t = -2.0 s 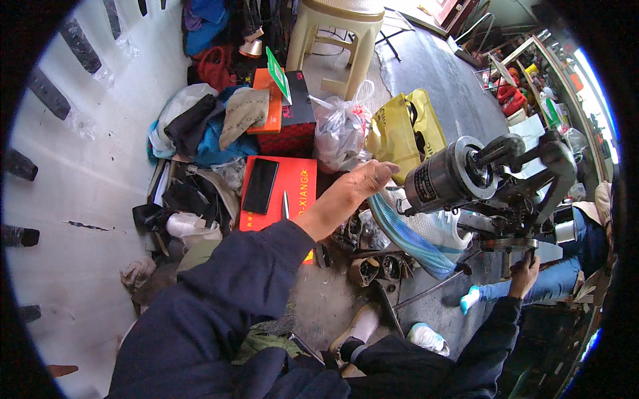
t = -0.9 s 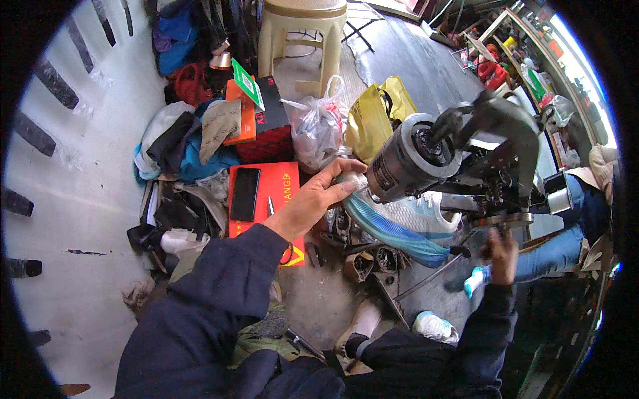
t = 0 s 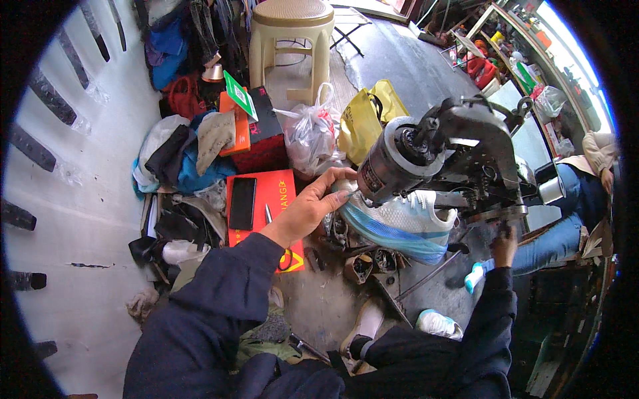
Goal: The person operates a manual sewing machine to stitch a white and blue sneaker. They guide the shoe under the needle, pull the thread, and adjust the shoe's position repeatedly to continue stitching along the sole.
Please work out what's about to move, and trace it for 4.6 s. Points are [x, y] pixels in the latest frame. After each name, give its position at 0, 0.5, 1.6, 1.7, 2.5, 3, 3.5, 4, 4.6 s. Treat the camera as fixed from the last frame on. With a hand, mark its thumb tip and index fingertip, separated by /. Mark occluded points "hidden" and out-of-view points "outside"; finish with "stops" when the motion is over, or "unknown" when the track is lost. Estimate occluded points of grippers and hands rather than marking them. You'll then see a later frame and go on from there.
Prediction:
left hand: [348, 195]/[358, 179] [343, 186]/[354, 175] [362, 229]/[356, 168] [362, 230]/[356, 168] [369, 212]/[357, 173] [374, 231]/[356, 171] [364, 223]/[347, 172] [359, 214]/[346, 176] [360, 211]/[351, 168]
right hand: [500, 223]/[500, 223] [515, 219]/[514, 218] [467, 236]/[465, 233] [471, 233]/[469, 230] [460, 231]/[459, 227] [518, 221]/[517, 216] [459, 235]/[467, 229] [525, 212]/[514, 202] [542, 177]/[559, 180]

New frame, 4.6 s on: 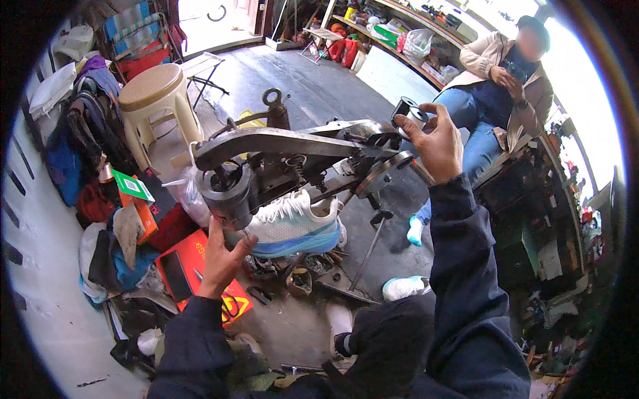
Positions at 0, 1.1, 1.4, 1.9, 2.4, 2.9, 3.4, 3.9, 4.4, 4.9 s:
white thread spool: [414, 122] [433, 215] [452, 181] [434, 60] [456, 198] [442, 51] [433, 147] [432, 106] [423, 113] [414, 124]
right hand: [404, 118]/[428, 109] [446, 196]/[419, 188] [470, 161]/[444, 159] [453, 49]/[430, 47] [458, 179]/[446, 185] [455, 34]/[443, 31] [443, 121]/[410, 108] [431, 100]/[431, 82] [418, 109]/[422, 91] [419, 125]/[422, 104]

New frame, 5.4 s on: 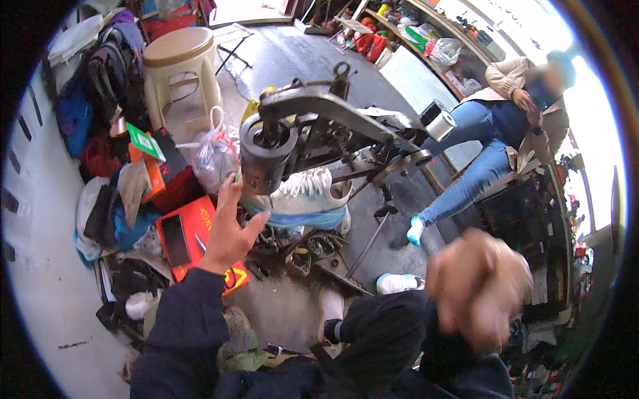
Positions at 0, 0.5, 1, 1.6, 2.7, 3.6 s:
left hand: [264, 215]/[247, 177] [269, 213]/[251, 175] [258, 204]/[253, 180] [294, 209]/[262, 176] [287, 215]/[255, 172] [292, 197]/[258, 170]

